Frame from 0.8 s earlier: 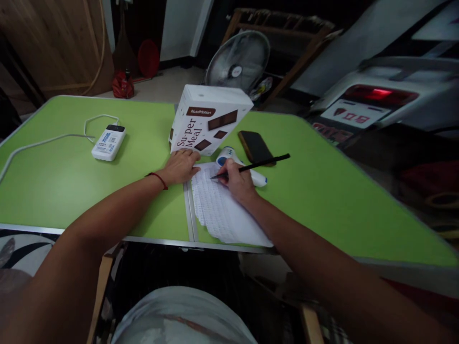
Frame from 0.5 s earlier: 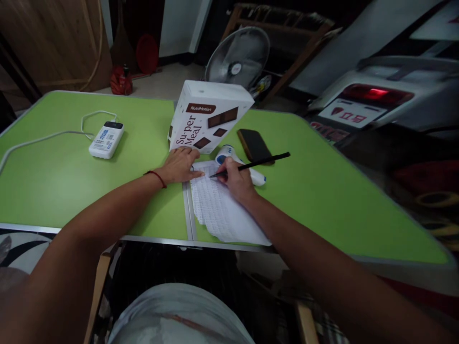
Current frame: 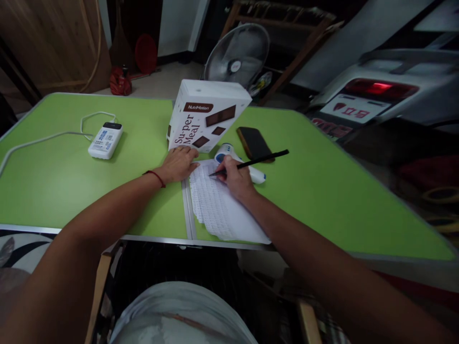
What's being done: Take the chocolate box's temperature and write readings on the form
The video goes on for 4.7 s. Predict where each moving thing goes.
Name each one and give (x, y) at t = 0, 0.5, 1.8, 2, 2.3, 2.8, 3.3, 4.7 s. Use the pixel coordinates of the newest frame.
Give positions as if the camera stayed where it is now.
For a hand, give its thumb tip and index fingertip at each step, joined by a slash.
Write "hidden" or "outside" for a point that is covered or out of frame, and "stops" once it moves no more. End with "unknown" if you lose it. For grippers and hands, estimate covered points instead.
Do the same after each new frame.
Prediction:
left hand: (196, 164)/(195, 158) (202, 175)/(196, 158) (194, 165)/(195, 158) (193, 165)/(195, 158) (194, 165)/(195, 158) (194, 165)/(196, 159) (195, 168)/(195, 161) (198, 169)/(198, 162)

